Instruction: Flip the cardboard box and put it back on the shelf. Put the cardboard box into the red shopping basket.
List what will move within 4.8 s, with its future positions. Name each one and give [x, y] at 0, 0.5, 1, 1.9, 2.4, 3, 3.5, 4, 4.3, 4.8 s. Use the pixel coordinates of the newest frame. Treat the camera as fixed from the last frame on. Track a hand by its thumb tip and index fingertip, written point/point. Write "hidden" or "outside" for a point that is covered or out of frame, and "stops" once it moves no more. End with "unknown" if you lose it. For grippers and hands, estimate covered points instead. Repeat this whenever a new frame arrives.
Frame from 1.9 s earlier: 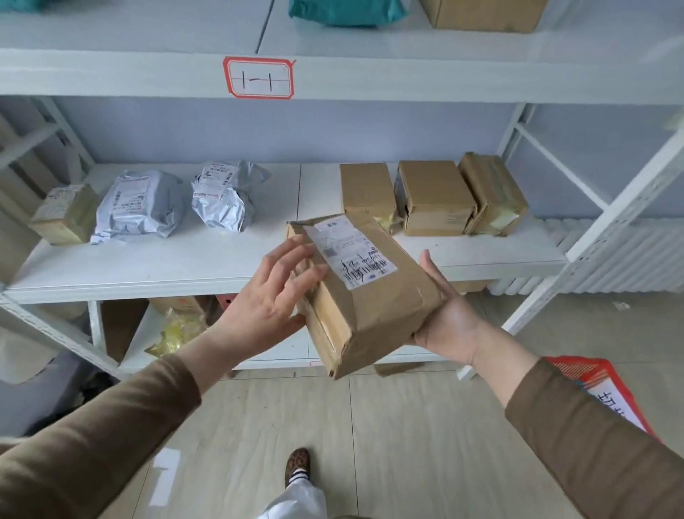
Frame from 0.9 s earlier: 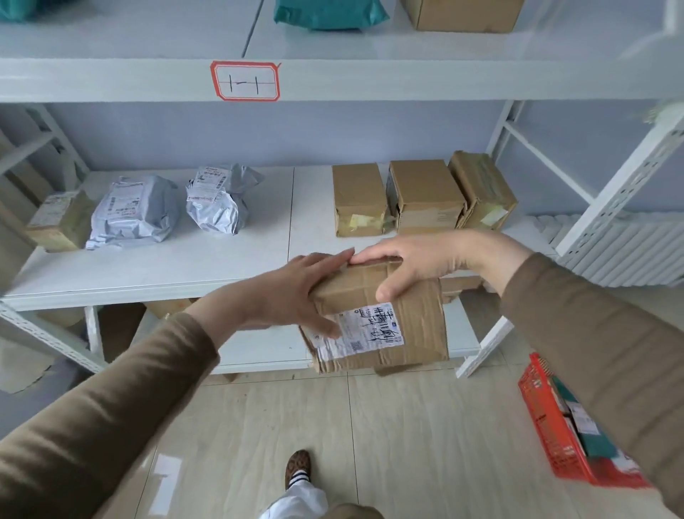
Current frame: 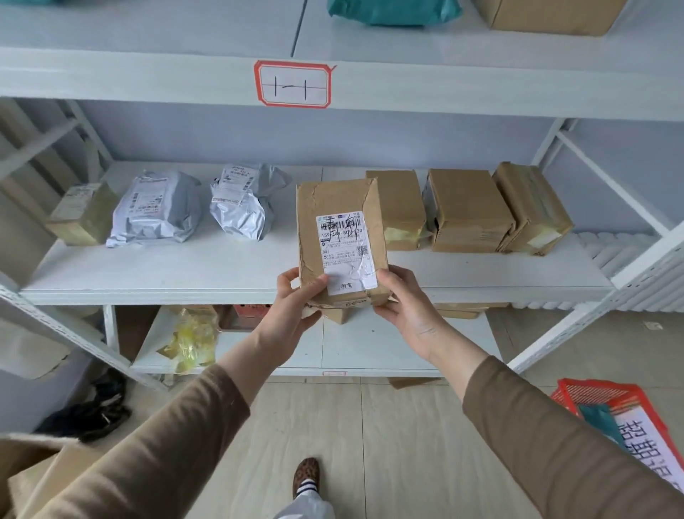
small cardboard box with two white labels: [342, 242] [321, 213] [322, 208] [316, 204] stops
cardboard box with handwriting and yellow sticker: [402, 209] [402, 209] [402, 209] [398, 203] [503, 258] [547, 379] [530, 343] [541, 423] [482, 321] [586, 336]
left hand: [325, 279]/[313, 272] [301, 220]/[310, 220] [308, 208]/[300, 212] [384, 215]/[381, 214] [482, 300]/[458, 284] [470, 401]/[494, 319] [422, 355]/[401, 291] [515, 412]/[512, 363] [463, 336]/[453, 306] [564, 347]/[560, 329]
right hand: [378, 274]/[378, 270] [339, 209]/[334, 226] [340, 210]/[340, 219] [420, 218]/[424, 213] [547, 311]/[543, 295] [656, 362]/[582, 358] [625, 394]/[560, 351] [569, 335]/[519, 320] [587, 298]/[552, 279] [630, 361]/[608, 343]

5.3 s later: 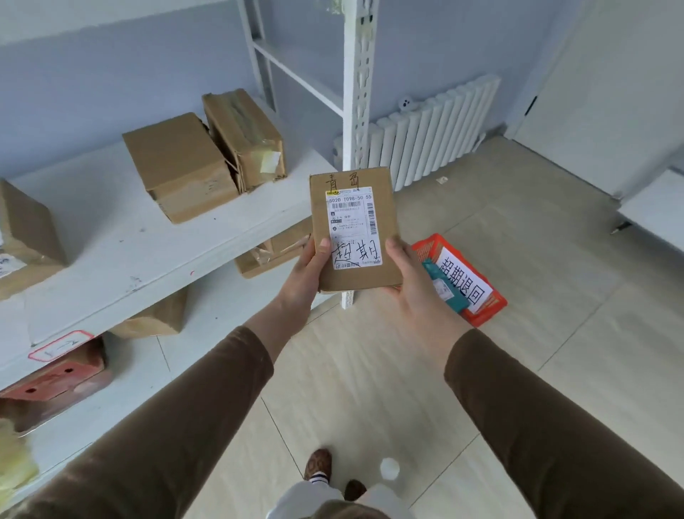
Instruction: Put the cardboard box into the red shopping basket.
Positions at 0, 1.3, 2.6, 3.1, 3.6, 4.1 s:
cardboard box with handwriting and yellow sticker: [355, 229] [527, 206] [428, 274] [421, 277] stops
left hand: [331, 239]/[339, 229] [513, 214]/[500, 214] [430, 287]/[423, 294] [423, 291]/[425, 296] [434, 288]/[435, 294] [445, 241]/[435, 246]
right hand: [385, 240]/[381, 237] [548, 211]/[535, 220] [441, 276]/[438, 277] [432, 280]/[432, 279] [446, 274]/[442, 278] [460, 219]/[456, 226]

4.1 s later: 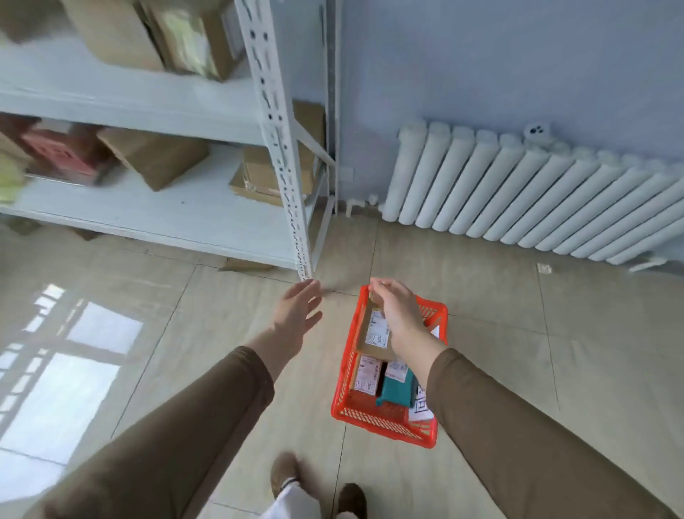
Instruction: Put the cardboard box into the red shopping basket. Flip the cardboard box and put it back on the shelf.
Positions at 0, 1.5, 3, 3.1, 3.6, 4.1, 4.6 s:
cardboard box with red-marked white label: [115, 32] outside outside outside outside outside outside
left hand: [321, 284]/[320, 283] outside outside outside outside outside outside
right hand: [371, 279]/[367, 285] outside outside outside outside outside outside

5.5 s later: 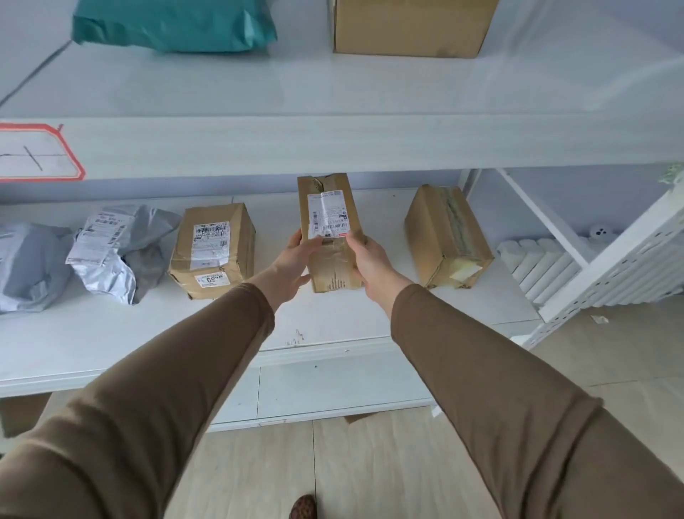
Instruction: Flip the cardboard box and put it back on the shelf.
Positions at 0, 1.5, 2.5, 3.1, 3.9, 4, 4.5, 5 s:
worn narrow taped cardboard box: [447, 237] [456, 259] [509, 376] [536, 403] [486, 435] [475, 435] [472, 411] [494, 354]
left hand: [323, 239]/[321, 231] [442, 269]/[448, 258] outside/[545, 474] [539, 500]/[508, 418] [482, 453]/[457, 361] [479, 464]/[455, 359] [451, 413]/[414, 340] [511, 423]/[462, 361]
right hand: [347, 230]/[340, 240] [479, 259]/[477, 268] [613, 505]/[556, 456] [596, 448]/[521, 422] [525, 503]/[523, 444] [532, 489]/[524, 430] [542, 472]/[520, 407] [552, 388]/[537, 375]

